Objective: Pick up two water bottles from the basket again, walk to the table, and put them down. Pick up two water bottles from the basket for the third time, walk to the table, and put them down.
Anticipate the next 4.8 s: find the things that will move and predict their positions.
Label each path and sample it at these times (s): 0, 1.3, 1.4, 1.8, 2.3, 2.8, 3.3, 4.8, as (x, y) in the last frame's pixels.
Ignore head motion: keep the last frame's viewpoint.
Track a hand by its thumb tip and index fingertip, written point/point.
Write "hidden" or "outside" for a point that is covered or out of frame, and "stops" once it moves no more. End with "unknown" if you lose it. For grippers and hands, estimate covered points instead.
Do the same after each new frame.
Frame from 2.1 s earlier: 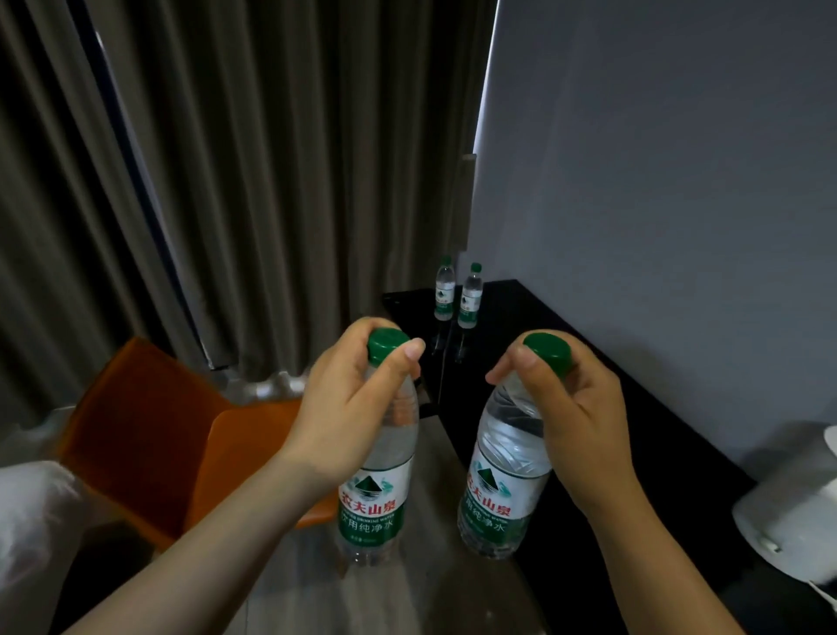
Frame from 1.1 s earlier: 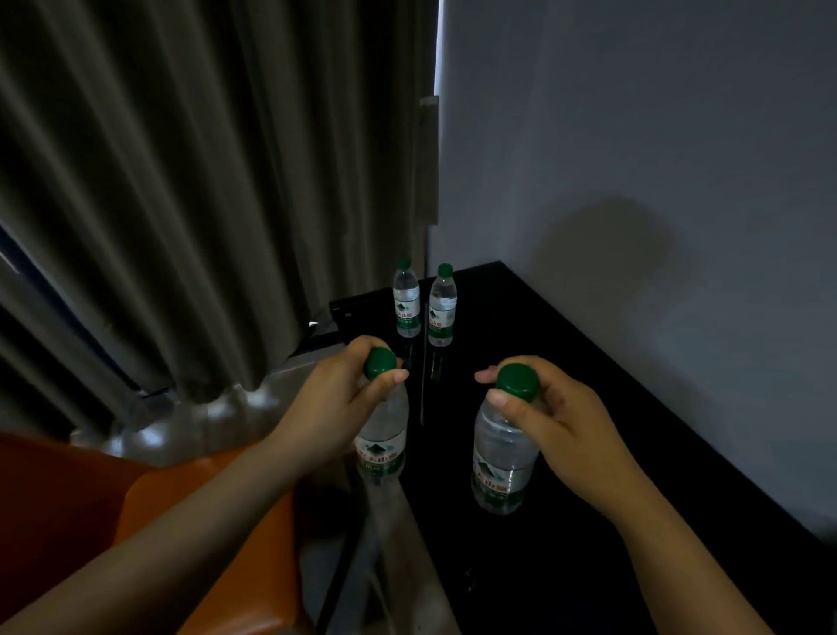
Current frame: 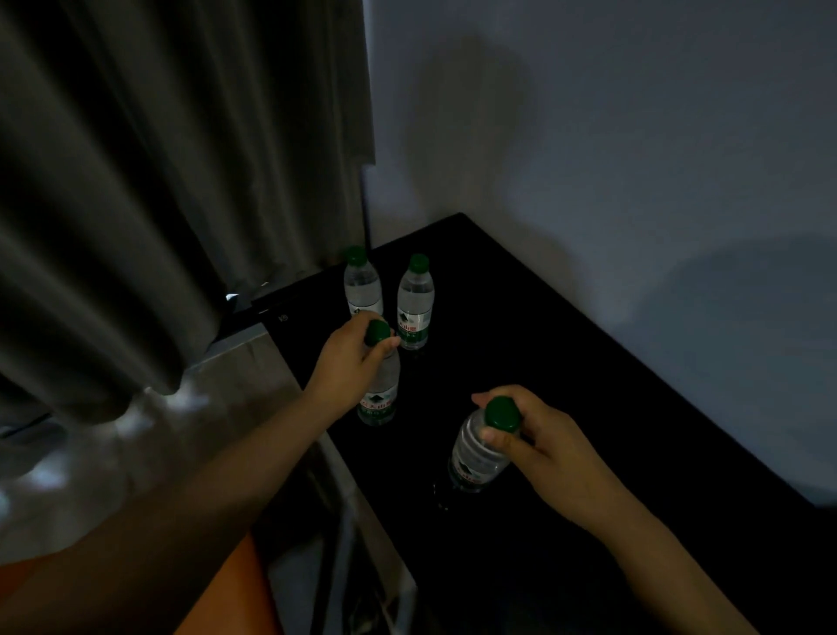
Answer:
green-capped water bottle: (381, 380) (387, 341) (388, 340) (389, 341) (390, 339) (388, 346) (389, 335) hidden
green-capped water bottle: (480, 448) (449, 355) (448, 350) (437, 342) (435, 350) (443, 350) (443, 350) hidden
left hand: (393, 336)/(386, 334) (403, 311)/(393, 309) (403, 311)/(393, 310) (402, 312)/(394, 311) (403, 313)/(393, 312) (404, 312)/(393, 312) (449, 391)/(449, 362) outside
right hand: (482, 428)/(474, 405) (453, 330)/(453, 320) (451, 325)/(450, 315) (439, 317)/(441, 307) (434, 324)/(437, 304) (476, 395)/(491, 383) (525, 450)/(535, 430) unknown

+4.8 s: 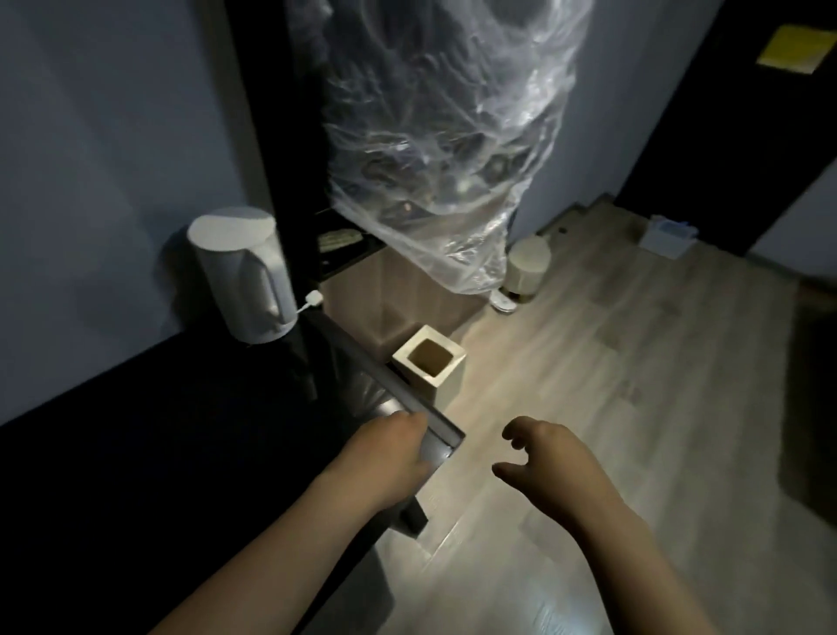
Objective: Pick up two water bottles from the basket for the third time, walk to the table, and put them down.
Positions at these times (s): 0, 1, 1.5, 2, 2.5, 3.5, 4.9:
left hand: (436, 454)/(424, 431) (681, 354)/(669, 337) (694, 266)/(685, 257) (731, 213)/(723, 206) (717, 182)/(712, 177) (719, 140)/(715, 138) (738, 119)/(736, 119)
right hand: (494, 458)/(499, 427) (741, 370)/(745, 356) (740, 281)/(744, 273) (768, 225)/(770, 218) (751, 192)/(752, 187) (744, 155)/(748, 151) (760, 127)/(761, 126)

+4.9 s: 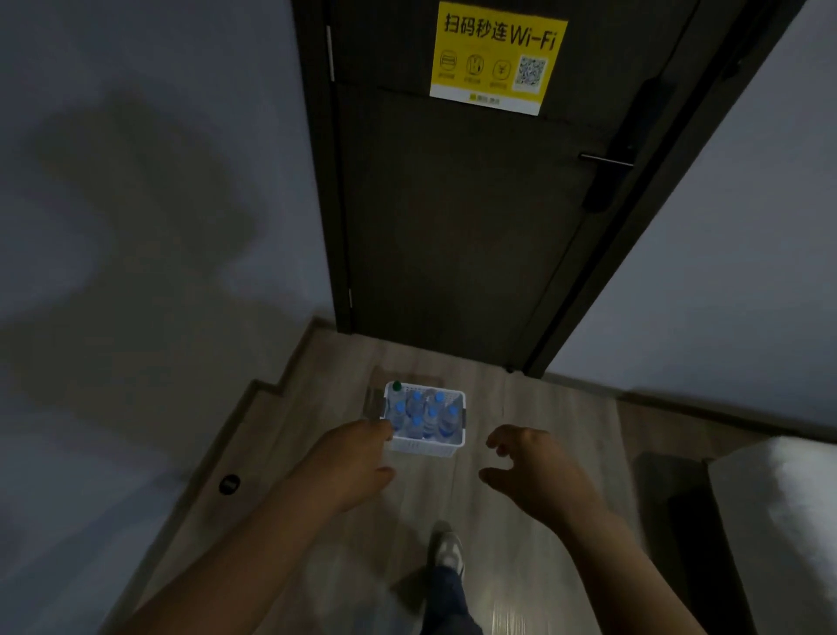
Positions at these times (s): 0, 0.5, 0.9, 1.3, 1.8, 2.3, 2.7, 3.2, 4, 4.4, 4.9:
green-capped water bottle: (396, 395) (396, 395) (396, 395) (396, 395) (396, 395) (396, 395) (401, 396) (400, 390) (406, 313) (391, 234) (349, 106)
blue-capped water bottle: hidden (437, 404) (437, 404) (437, 404) (437, 404) (437, 404) (432, 403) (436, 396) (447, 313) (444, 217) (422, 79)
left hand: (396, 462)/(396, 433) (437, 356)/(427, 341) (420, 343)/(410, 342) (406, 371)/(395, 361) (401, 392)/(394, 386) (400, 392)/(391, 380) (402, 390)/(397, 381) (402, 381)/(398, 376) (410, 299)/(404, 292) (398, 211)/(392, 200) (349, 51)/(346, 29)
right hand: (477, 471)/(481, 439) (501, 345)/(500, 332) (472, 342)/(472, 332) (451, 368)/(452, 360) (437, 395)/(439, 387) (433, 399)/(435, 390) (433, 401)/(434, 394) (438, 391)/(439, 385) (452, 303)/(454, 296) (444, 200)/(444, 177) (420, 11)/outside

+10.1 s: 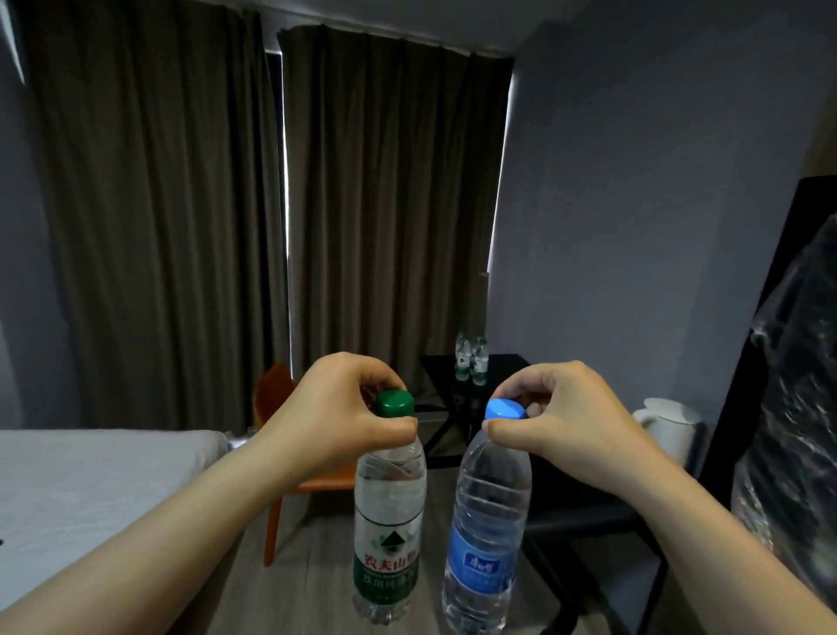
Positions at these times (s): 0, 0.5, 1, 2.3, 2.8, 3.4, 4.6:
green-capped water bottle: (390, 509) (410, 391) (405, 339) (451, 328) (453, 357) (459, 368) (459, 369)
blue-capped water bottle: (489, 520) (468, 382) (444, 340) (474, 328) (476, 346) (482, 365) (475, 367)
left hand: (416, 425)/(415, 407) (424, 333)/(424, 323) (413, 302)/(413, 296) (455, 304)/(454, 300) (456, 333)/(456, 331) (461, 346)/(460, 344) (462, 347)/(462, 344)
right hand: (483, 429)/(490, 418) (465, 328)/(467, 321) (444, 302)/(446, 298) (472, 304)/(474, 300) (474, 325)/(477, 322) (480, 345)/(483, 341) (475, 347)/(478, 345)

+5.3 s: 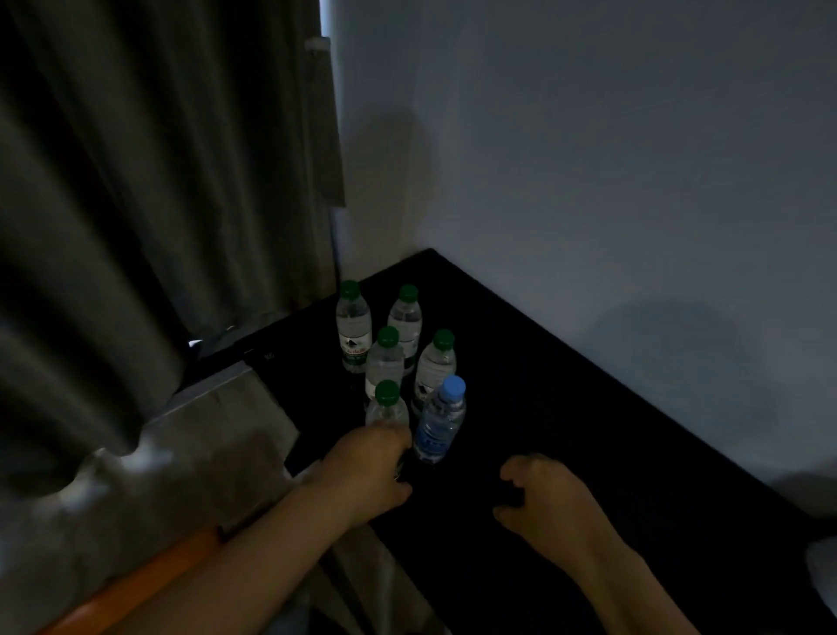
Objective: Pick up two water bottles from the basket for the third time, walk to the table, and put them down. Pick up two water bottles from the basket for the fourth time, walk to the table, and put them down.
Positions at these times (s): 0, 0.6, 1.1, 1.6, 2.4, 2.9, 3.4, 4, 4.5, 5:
left hand: (415, 476)/(414, 438) (624, 612)/(625, 567) outside unknown
right hand: (493, 498)/(493, 467) outside outside unknown

